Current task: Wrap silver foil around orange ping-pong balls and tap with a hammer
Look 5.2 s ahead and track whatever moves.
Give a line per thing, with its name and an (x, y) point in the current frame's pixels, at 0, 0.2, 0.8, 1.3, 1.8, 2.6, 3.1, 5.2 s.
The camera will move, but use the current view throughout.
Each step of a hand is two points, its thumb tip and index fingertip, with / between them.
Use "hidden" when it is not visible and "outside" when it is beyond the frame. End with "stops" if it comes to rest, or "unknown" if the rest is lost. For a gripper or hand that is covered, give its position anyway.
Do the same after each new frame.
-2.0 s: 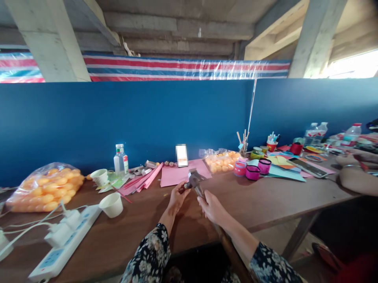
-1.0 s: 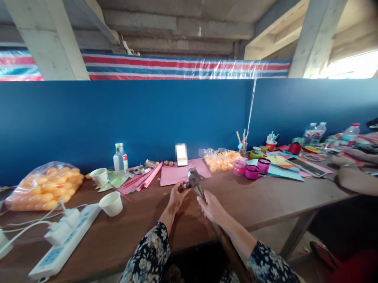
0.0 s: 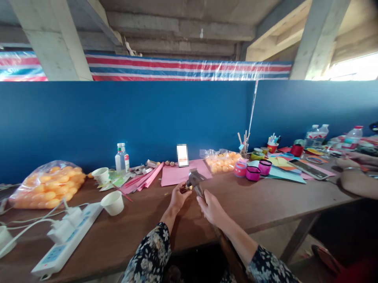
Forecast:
claw hammer with wooden handle: (215, 226) (215, 225) (216, 226) (220, 223) (251, 214) (252, 204) (252, 200) (251, 199)
right hand: (199, 197)/(200, 201) (200, 197)/(201, 201) (200, 198)/(202, 202) (205, 195)/(206, 201) (225, 198)/(225, 195) (227, 194)/(226, 191) (223, 190)/(220, 183) (188, 176)/(189, 172)

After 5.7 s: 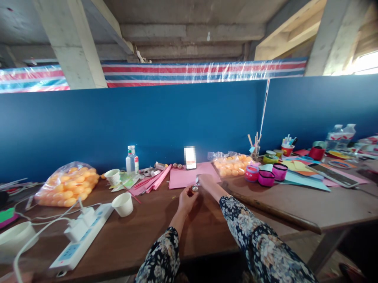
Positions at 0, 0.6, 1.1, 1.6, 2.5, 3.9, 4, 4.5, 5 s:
right hand: (196, 179)/(198, 175) (198, 182)/(199, 178) (200, 182)/(200, 181) (198, 181)/(200, 179) (202, 181)/(200, 184) (200, 188)/(199, 189) stops

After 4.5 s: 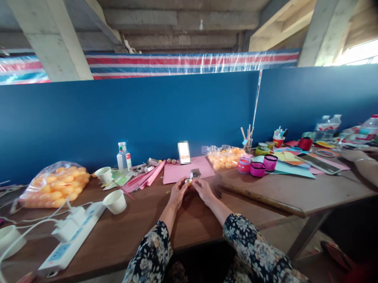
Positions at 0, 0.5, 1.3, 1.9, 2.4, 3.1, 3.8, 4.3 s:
right hand: (192, 183)/(191, 183) (192, 183)/(191, 184) (183, 185)/(182, 187) (190, 182)/(189, 183) stops

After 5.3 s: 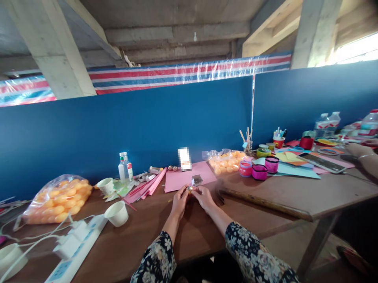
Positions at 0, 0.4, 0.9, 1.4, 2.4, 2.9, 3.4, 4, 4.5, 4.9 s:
right hand: (192, 191)/(191, 191) (192, 190)/(192, 191) (192, 189)/(191, 187) (193, 191)/(191, 187) (201, 177)/(200, 180) (197, 182)/(197, 182) (196, 182)/(195, 182) (198, 180)/(197, 178) (198, 179)/(196, 178) (196, 181)/(194, 182)

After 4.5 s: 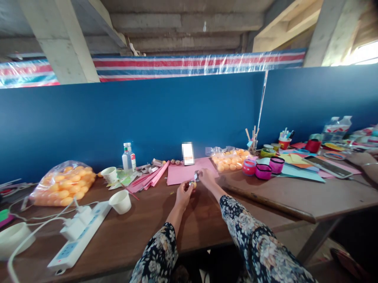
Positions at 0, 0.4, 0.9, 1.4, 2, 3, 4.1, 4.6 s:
right hand: (201, 174)/(199, 173) (199, 176)/(197, 177) (200, 183)/(198, 183) (198, 185)/(197, 186) (198, 185)/(196, 187) (198, 185)/(196, 187) (198, 185)/(197, 187) (198, 183)/(196, 182)

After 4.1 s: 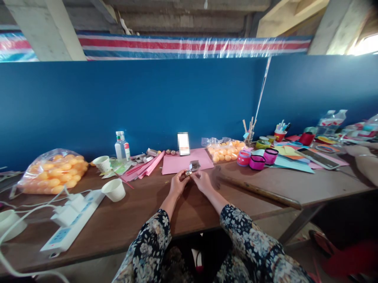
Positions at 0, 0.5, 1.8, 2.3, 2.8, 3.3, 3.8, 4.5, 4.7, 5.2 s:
claw hammer with wooden handle: (255, 189) (255, 189) (255, 189) (255, 189) (256, 195) (228, 206) (224, 206) stops
right hand: (192, 174)/(192, 177) (192, 173)/(191, 172) (192, 174)/(190, 171) (200, 170)/(198, 168) (231, 184)/(228, 180) (206, 180)/(208, 185) (204, 179)/(205, 186) stops

